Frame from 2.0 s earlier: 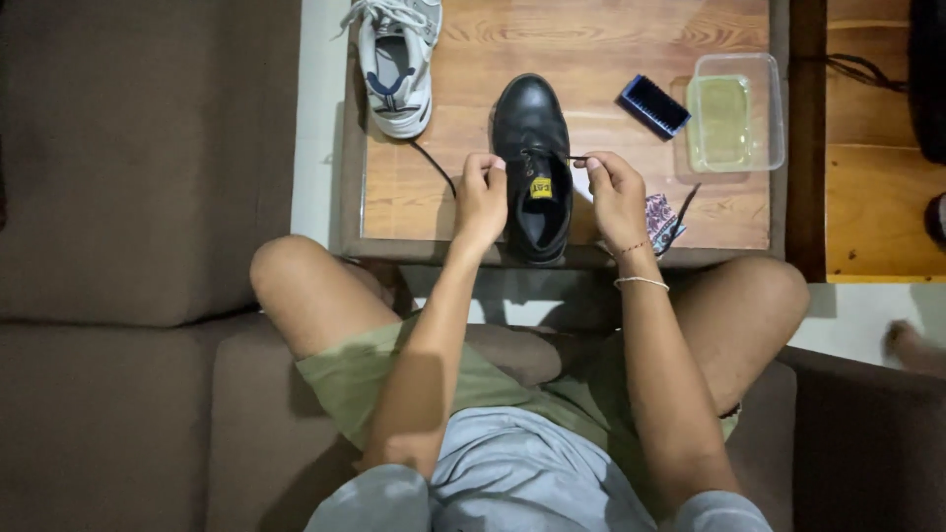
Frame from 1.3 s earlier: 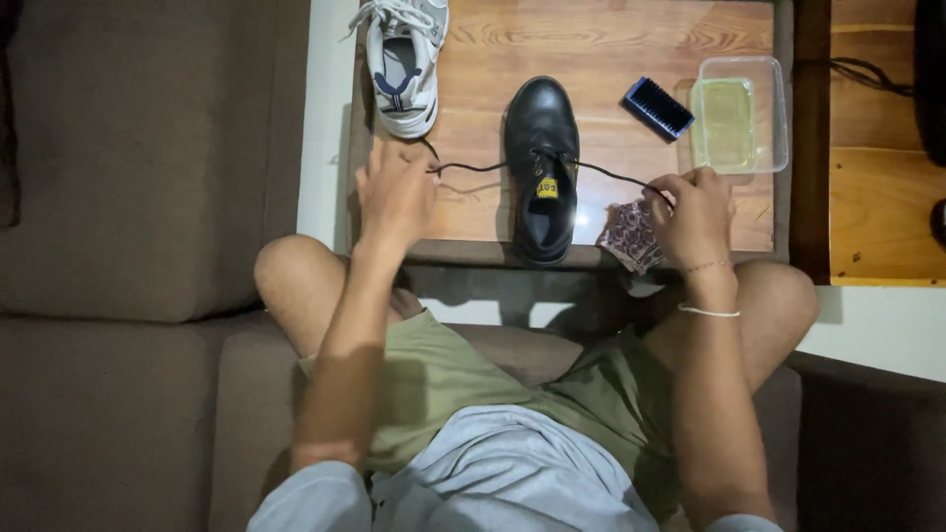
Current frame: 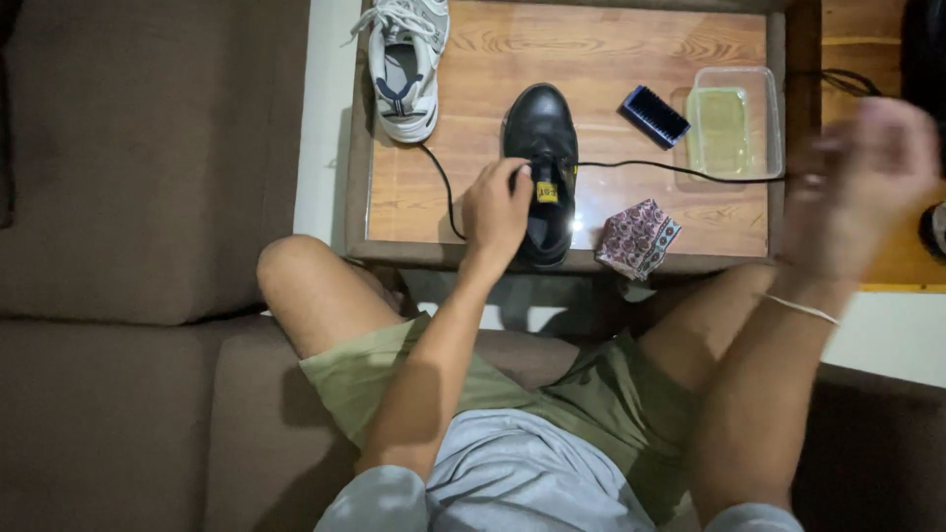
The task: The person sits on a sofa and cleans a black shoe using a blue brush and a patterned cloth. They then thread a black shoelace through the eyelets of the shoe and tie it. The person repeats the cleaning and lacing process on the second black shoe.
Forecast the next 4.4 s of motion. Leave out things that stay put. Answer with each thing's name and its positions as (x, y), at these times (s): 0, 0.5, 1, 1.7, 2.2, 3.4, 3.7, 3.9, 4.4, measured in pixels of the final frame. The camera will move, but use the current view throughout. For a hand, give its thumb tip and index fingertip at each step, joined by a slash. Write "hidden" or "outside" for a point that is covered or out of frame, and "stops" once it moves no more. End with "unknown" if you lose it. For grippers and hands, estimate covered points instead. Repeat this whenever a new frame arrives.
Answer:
black shoelace: (591, 164) (535, 161) (532, 163) (508, 174) (495, 186) (502, 176) (508, 170) (505, 166) (495, 161)
left hand: (524, 170)/(527, 162) (515, 169)/(518, 162) (517, 172)/(523, 160) (429, 177)/(429, 173) (383, 193)/(377, 193) (458, 182)/(454, 172) (505, 174)/(501, 181) (499, 153)/(493, 157) (286, 82)/(324, 83)
right hand: (859, 115)/(855, 121) (550, 167)/(550, 162) (544, 166)/(544, 165) (514, 204)/(537, 188) (549, 196)/(563, 181) (572, 181)/(575, 166) (567, 179)/(562, 158) stops

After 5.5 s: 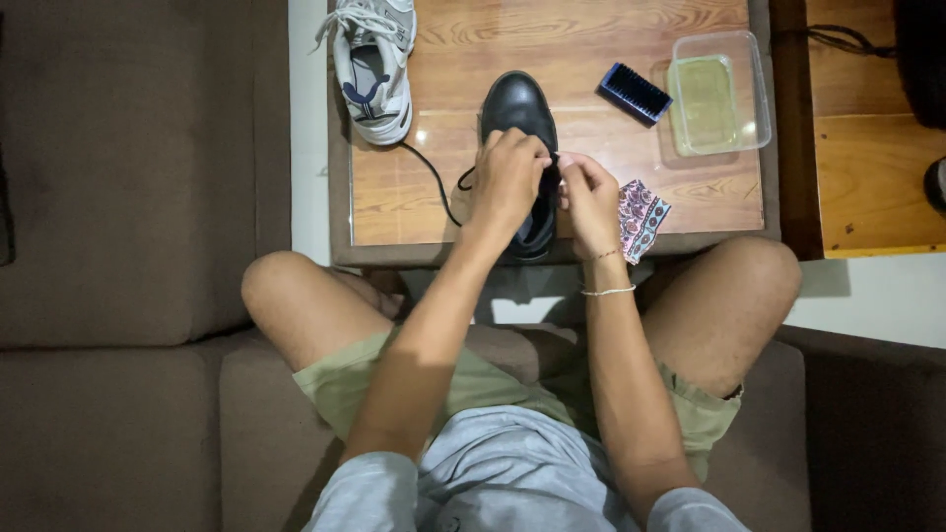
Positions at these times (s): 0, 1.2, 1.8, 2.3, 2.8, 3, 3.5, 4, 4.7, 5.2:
black shoelace: (473, 174) (569, 168) (546, 155) (528, 157) (544, 163) (545, 163) (521, 164) (517, 164) (487, 170) (516, 159)
left hand: (549, 157)/(541, 158) (553, 175)/(566, 169) (535, 173)/(512, 135) (481, 179)/(483, 185) (518, 172)/(515, 163) (512, 167)/(511, 165) (515, 177)/(510, 163) (506, 174)/(513, 163) (354, 180)/(355, 173) (510, 176)/(516, 160)
right hand: (566, 160)/(556, 155) (580, 192)/(585, 173) (580, 185)/(584, 186) (555, 176)/(560, 177) (671, 206)/(662, 178) (654, 155)/(659, 157) (525, 170)/(525, 166) (517, 168)/(528, 160) (525, 173)/(515, 168) (533, 175)/(529, 147)

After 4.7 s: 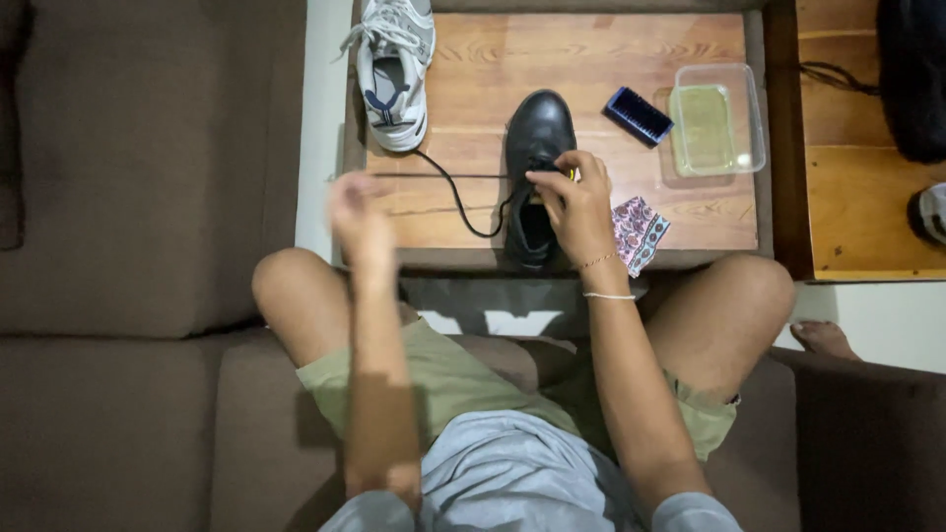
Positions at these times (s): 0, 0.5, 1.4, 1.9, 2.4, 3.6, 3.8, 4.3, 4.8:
black shoelace: (500, 177) (528, 168) (525, 166) (502, 155) (509, 207) (554, 171) stops
left hand: (372, 180)/(372, 174) (521, 184)/(528, 169) (522, 155)/(515, 169) (388, 51)/(423, 42) (311, 27)/(332, 25) (548, 179)/(542, 182) (545, 183)/(542, 182) (548, 181)/(542, 186) (562, 178)/(539, 186)
right hand: (536, 181)/(527, 175) (543, 183)/(541, 156) (552, 174)/(552, 167) (558, 186)/(556, 182) (562, 181)/(560, 179) (563, 176)/(561, 173) (561, 175)/(561, 171) (559, 182)/(560, 175) (564, 175)/(560, 170)

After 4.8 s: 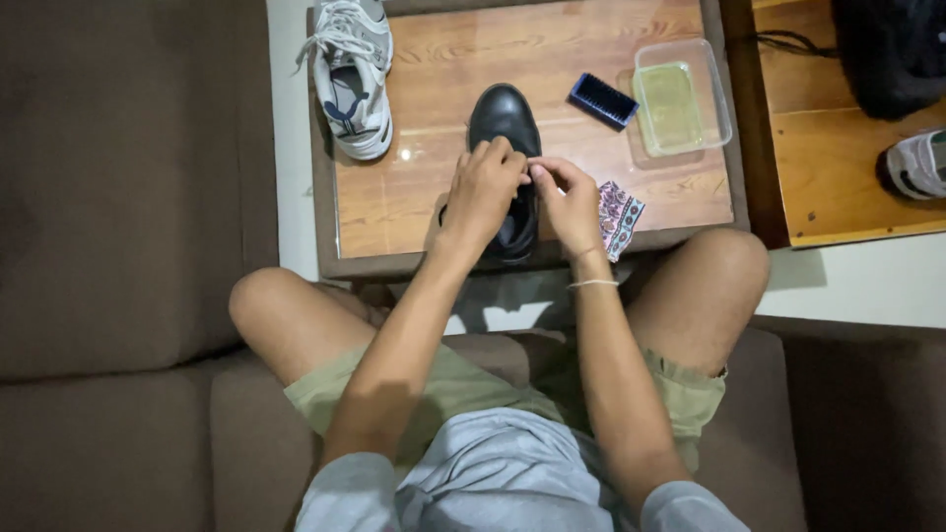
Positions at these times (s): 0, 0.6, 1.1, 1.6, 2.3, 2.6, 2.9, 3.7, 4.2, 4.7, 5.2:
black shoelace: (528, 166) (573, 174) (532, 176) (570, 174) (516, 163) (524, 171) (538, 124) (511, 161) (522, 162) (516, 170) (516, 171)
left hand: (531, 174)/(509, 184) (521, 184)/(525, 161) (524, 195)/(531, 174) (524, 195)/(524, 166) (468, 157)/(478, 161) (456, 154)/(469, 156) (524, 116)/(532, 108) (461, 152)/(450, 155) (494, 107)/(488, 110) (486, 171)/(479, 147) (492, 177)/(485, 185)
right hand: (534, 171)/(530, 167) (784, 182)/(782, 186) (537, 166)/(535, 178) (626, 159)/(615, 170) (571, 159)/(562, 162) (622, 141)/(616, 140) (496, 147)/(500, 143) (567, 145)/(559, 153) (572, 160)/(555, 168) (559, 176)/(574, 178) (560, 169)/(569, 184)

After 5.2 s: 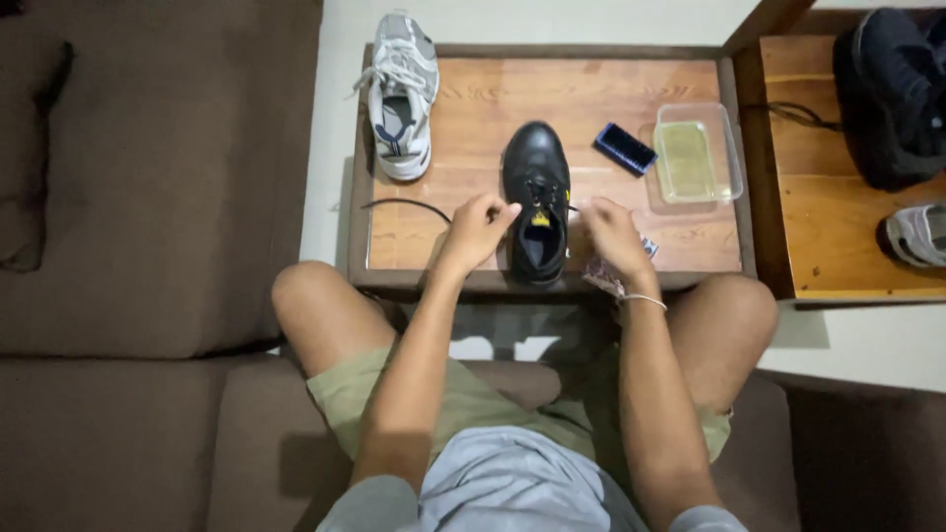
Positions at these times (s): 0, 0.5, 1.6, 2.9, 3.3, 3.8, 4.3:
black leather shoe with yellow label: (537, 202) (537, 202) (537, 202) (535, 197) (538, 199) (537, 196) (521, 176)
black shoelace: (538, 198) (551, 180) (550, 186) (568, 198) (564, 199) (557, 198) (535, 184)
left hand: (515, 202)/(508, 208) (541, 177)/(550, 156) (548, 180)/(551, 166) (547, 209)/(557, 186) (556, 198)/(560, 197) (544, 216)/(520, 169) (504, 202)/(494, 173)
right hand: (579, 200)/(585, 215) (567, 174)/(563, 158) (562, 196)/(554, 186) (584, 191)/(578, 181) (567, 199)/(566, 199) (595, 211)/(617, 186) (540, 204)/(552, 183)

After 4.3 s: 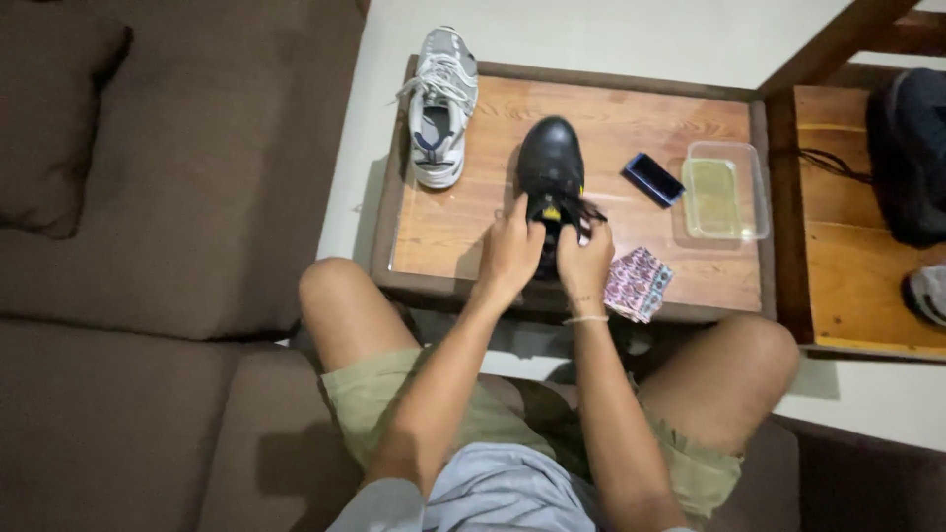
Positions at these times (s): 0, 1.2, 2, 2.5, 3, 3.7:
black leather shoe with yellow label: (551, 195) (505, 121) stops
black shoelace: (565, 204) (505, 105) stops
black leather shoe with yellow label: hidden hidden hidden hidden outside (555, 202)
left hand: (533, 219)/(525, 190) (464, 186)/(448, 135) (467, 186)/(454, 133) (470, 183)/(461, 131) (465, 168)/(437, 154) (551, 281)/(539, 252)
right hand: (567, 224)/(580, 204) outside unknown

